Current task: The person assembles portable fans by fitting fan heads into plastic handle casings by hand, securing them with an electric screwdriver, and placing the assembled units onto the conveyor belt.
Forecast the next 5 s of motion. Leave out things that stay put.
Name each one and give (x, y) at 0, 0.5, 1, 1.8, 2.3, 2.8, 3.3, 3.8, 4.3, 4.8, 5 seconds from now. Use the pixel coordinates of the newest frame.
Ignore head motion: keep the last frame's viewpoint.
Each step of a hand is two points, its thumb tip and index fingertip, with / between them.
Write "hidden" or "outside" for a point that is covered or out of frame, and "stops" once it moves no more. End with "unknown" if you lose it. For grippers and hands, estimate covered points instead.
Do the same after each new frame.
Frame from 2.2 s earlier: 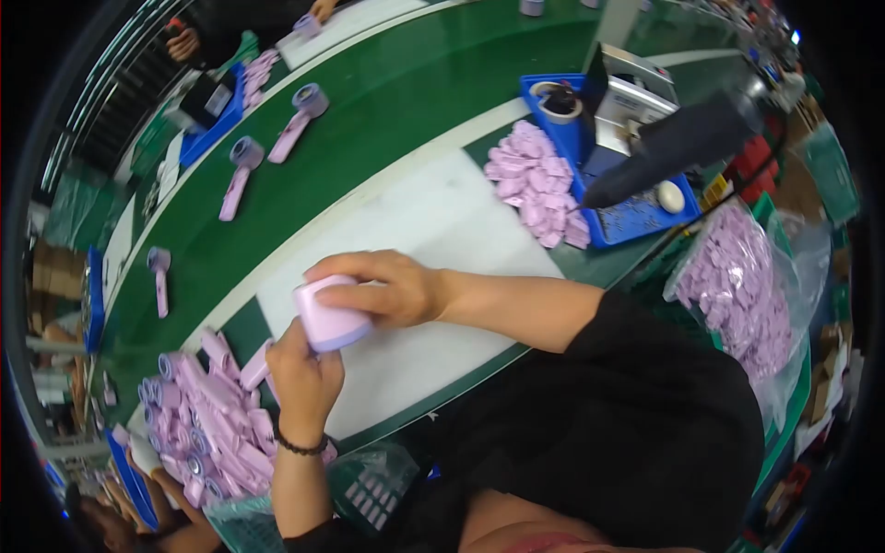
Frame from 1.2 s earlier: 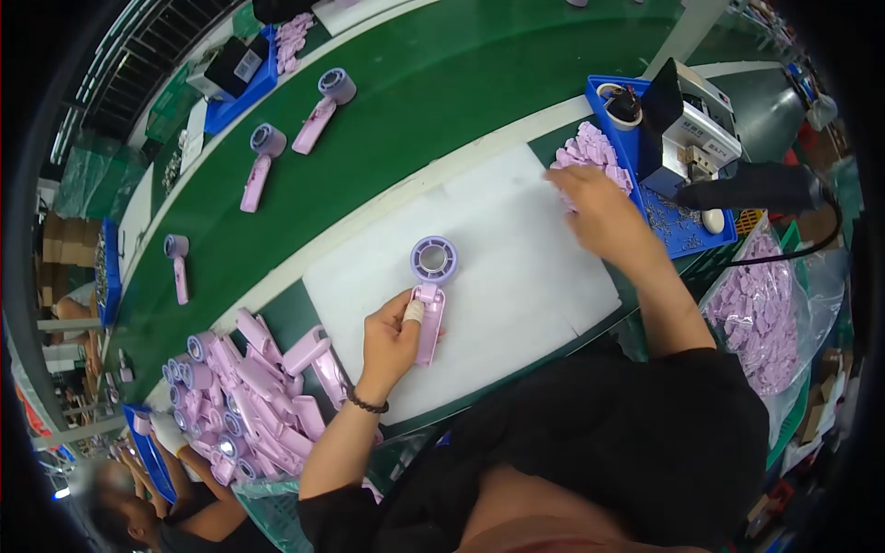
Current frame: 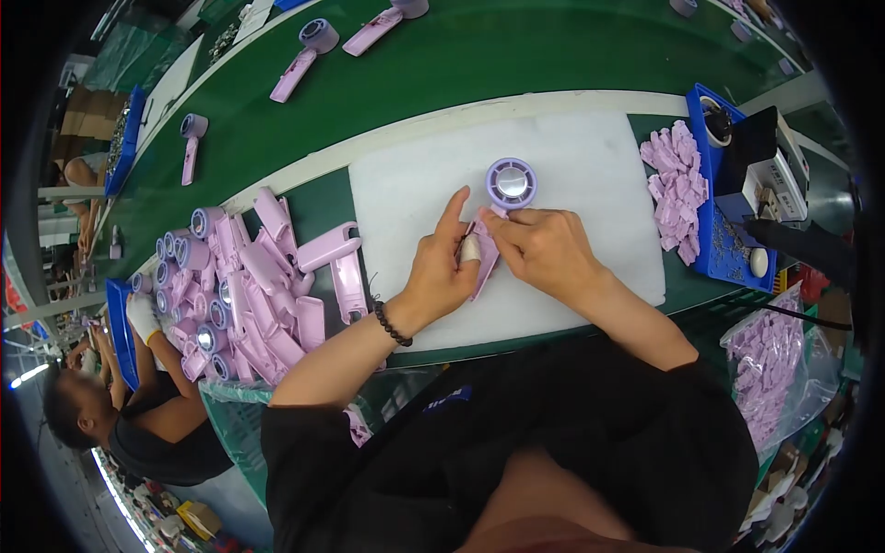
purple round fan head: (512, 182) (488, 199) (489, 181) (511, 193) (523, 200) (485, 193) (475, 196) (449, 212) (451, 219) (465, 214) (443, 172)
pink handle casing: (483, 257) (492, 286) (503, 265) (527, 272) (539, 276) (491, 270) (478, 272) (452, 290) (458, 294) (463, 298) (493, 248)
black electric screwdriver: (805, 245) (805, 245) (805, 245) (836, 231) (815, 245) (674, 252) (644, 248) (616, 268) (761, 219) (825, 259) (825, 259)
small pink plastic cover: (492, 220) (486, 236) (485, 229) (493, 239) (497, 246) (495, 241) (498, 240) (498, 240) (498, 240) (496, 247) (488, 207)
left hand: (467, 255)/(464, 193) (476, 226)/(467, 180) (478, 219)/(477, 181) unknown
right hand: (502, 225)/(493, 216) (501, 242)/(481, 187) (813, 293)/(821, 251) (839, 224)/(830, 195) (818, 249)/(810, 199) (682, 329)/(636, 199) (625, 320)/(569, 208) (550, 341)/(492, 237) (706, 248)/(710, 176) (510, 281)/(517, 286) (524, 231)/(529, 243)

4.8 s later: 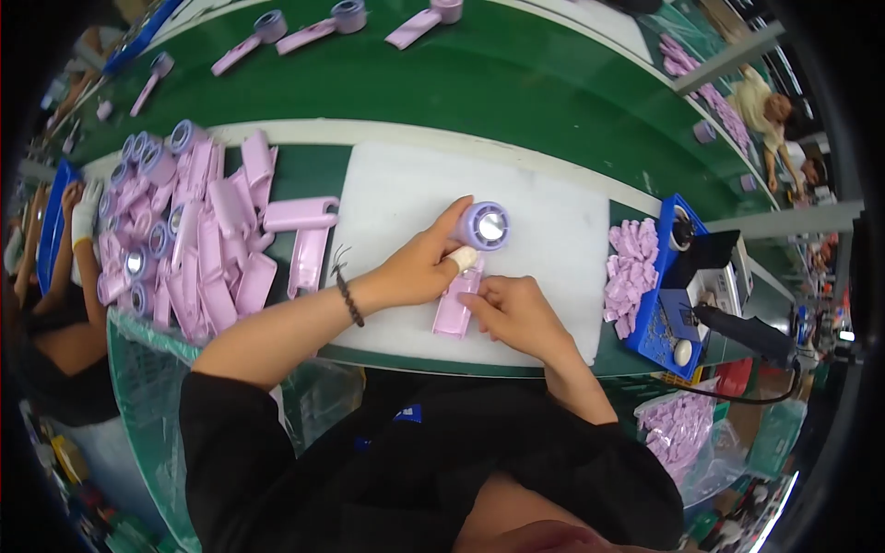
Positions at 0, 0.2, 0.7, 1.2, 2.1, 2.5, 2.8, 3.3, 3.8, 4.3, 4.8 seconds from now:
purple round fan head: (484, 225) (502, 178) (564, 46) stops
pink handle casing: (458, 299) (513, 260) (571, 83) stops
purple round fan head: (704, 131) (704, 131) (704, 131) (704, 131) (691, 113) (684, 112) (667, 100) (545, 215) (554, 208) (557, 237) (602, 235)
pink handle casing: (300, 213) (300, 213) (315, 203) (365, 193) (403, 246) (415, 244) (430, 228) (407, 222) (438, 252) stops
small pink plastic cover: (470, 271) (477, 233) (561, 78) hidden hidden hidden hidden hidden hidden hidden hidden
left hand: (458, 265)/(466, 206) (426, 245)/(434, 183) (292, 213)/(329, 174) (354, 209)/(394, 167) (405, 234)/(436, 220) (410, 232)/(446, 224) (419, 226)/(451, 210) (425, 220)/(439, 212) (436, 252)/(457, 239) (461, 266)/(469, 255) (460, 238)/(464, 230)
right hand: (474, 305)/(477, 312) (500, 265)/(501, 276) (585, 95)/(585, 102) (649, 102)/(652, 105) (678, 110)/(687, 112) (673, 109)/(685, 104) (656, 91)/(656, 97) (482, 232)/(495, 179) (490, 234)/(522, 178) (481, 262)/(515, 211) (493, 243)/(539, 183)

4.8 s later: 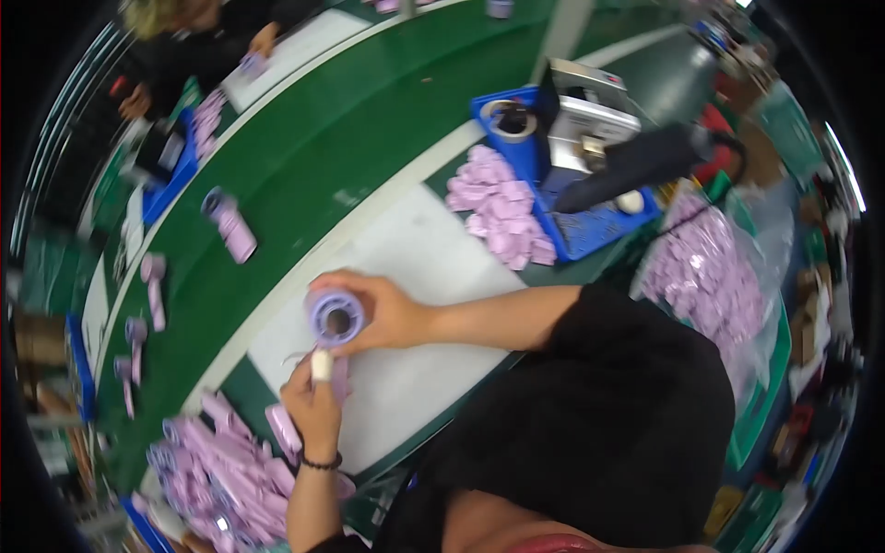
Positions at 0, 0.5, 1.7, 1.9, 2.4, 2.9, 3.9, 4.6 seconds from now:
purple round fan head: (335, 315) (337, 328) (332, 329) (338, 317) (344, 308) (342, 313) (329, 323) (400, 225)
pink handle casing: (336, 376) (357, 368) (362, 374) (363, 375) (364, 369) (368, 368) (370, 383) (444, 293)
small pink plastic cover: hidden hidden hidden hidden hidden (422, 279) (354, 349) (430, 265)
left hand: (328, 362)/(331, 348) (302, 358)/(289, 341) (332, 374)/(333, 363) (344, 368)/(347, 356) (351, 361)/(353, 342) (349, 372)/(351, 347) (353, 360)/(324, 319) (423, 257)/(411, 224)
right hand: (339, 351)/(316, 286) (349, 355)/(312, 301) (351, 359)/(323, 315) (355, 350)/(335, 294) (469, 202)/(447, 175) (427, 281)/(414, 265) (372, 349)/(341, 341) (656, 196)/(646, 126)

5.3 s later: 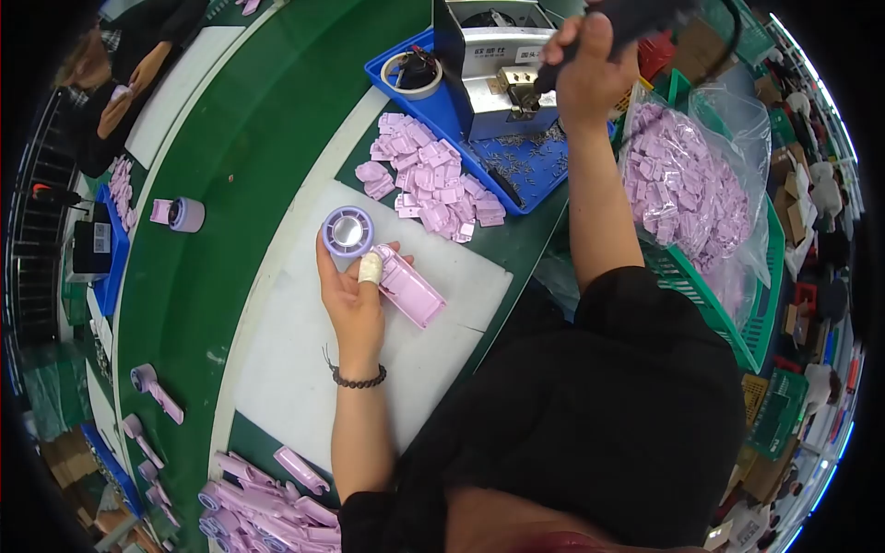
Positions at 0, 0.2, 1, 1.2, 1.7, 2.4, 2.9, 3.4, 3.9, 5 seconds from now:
black electric screwdriver: (615, 28) (548, 40) (487, 190) (472, 200) (444, 204) (509, 121) stops
purple round fan head: (347, 232) (350, 232) (381, 213) (383, 212) (381, 210) (346, 214) (203, 180) (166, 229) stops
pink handle casing: (408, 289) (408, 292) (449, 272) (451, 273) (447, 273) (415, 262) (235, 183) (197, 232) stops
small pink plastic cover: (387, 263) (395, 265) (343, 287) (338, 288) (336, 286) (319, 304) (198, 215) (155, 251) (155, 251) hidden
left hand: (375, 261)/(330, 225) (381, 265)/(333, 224) (369, 269)/(331, 234) (367, 269)/(330, 234) (370, 269)/(330, 232) (344, 276)/(290, 248) (290, 278)/(262, 260) (310, 272)/(280, 250) (300, 277)/(275, 261) (317, 477)/(288, 474)
right hand: (593, 8)/outside (548, 4)/outside (513, 270)/(374, 192) (478, 289)/(352, 207) (411, 317)/(323, 257) (400, 284)/(417, 283) (232, 181)/(245, 184) (213, 182)/(205, 183) (190, 222)/(180, 227) (186, 290)/(181, 297)

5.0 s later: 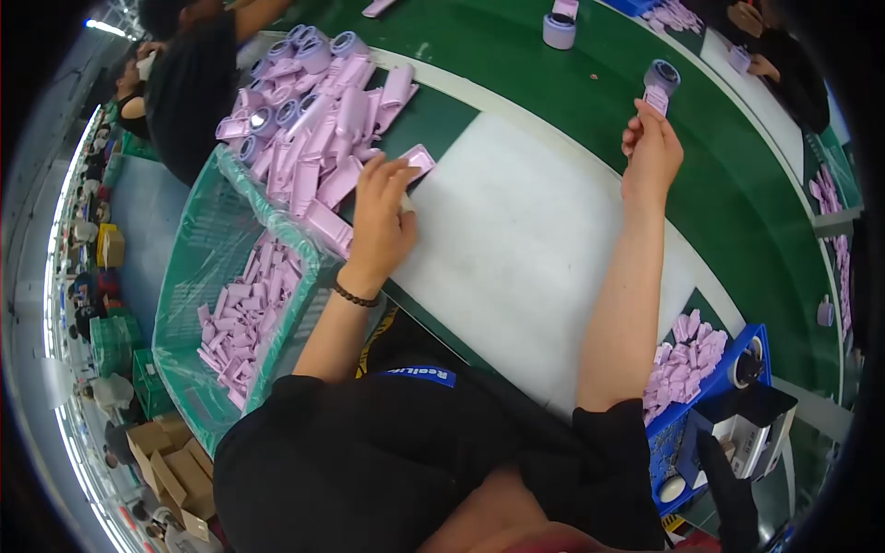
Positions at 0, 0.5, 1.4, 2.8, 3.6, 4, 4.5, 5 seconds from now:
pink handle casing: hidden hidden (320, 114) (529, 154) (617, 195) (623, 224) (612, 225) (610, 232)
left hand: (403, 203)/(416, 171) (289, 165)/(297, 136) (313, 136)/(313, 122) (479, 150)/(504, 137) (662, 226)/(649, 227) (655, 218)/(645, 231) (621, 186)/(624, 202) (619, 210)/(626, 218)
right hand: (643, 113)/(635, 102) (560, 115)/(549, 105) (348, 245)/(334, 229) (428, 132)/(429, 159) (696, 66)/(712, 90) (590, 47)/(578, 52) (499, 74)/(486, 90) (467, 95)/(465, 105)

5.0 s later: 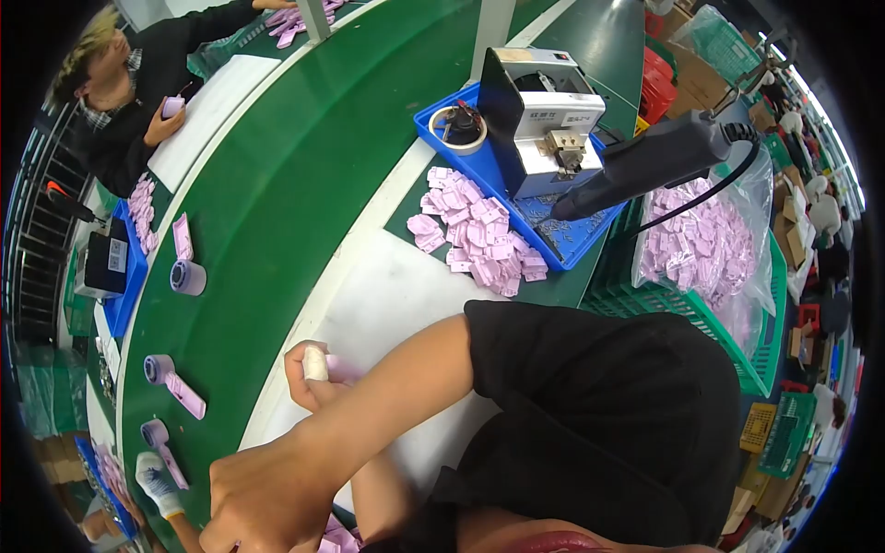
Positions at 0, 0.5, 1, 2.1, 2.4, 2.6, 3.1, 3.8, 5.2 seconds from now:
pink handle casing: (339, 368) (339, 375) hidden hidden hidden hidden (309, 365) (317, 371) (319, 370)
left hand: (316, 360)/(322, 353) (309, 364)/(308, 335) (328, 368)/(334, 340) (320, 371)/(315, 326) (323, 370)/(311, 323) (324, 365)/(315, 318) (335, 367)/(316, 325) (316, 361)/(324, 352) (325, 369)/(332, 354)
right hand: (261, 545)/(269, 549) outside/(295, 550) (269, 475)/(273, 471) (277, 464)/(280, 461) (278, 467)/(282, 463) (266, 472)/(272, 468) (260, 498)/(266, 493) (196, 534)/(190, 544) (171, 202)/(105, 286)

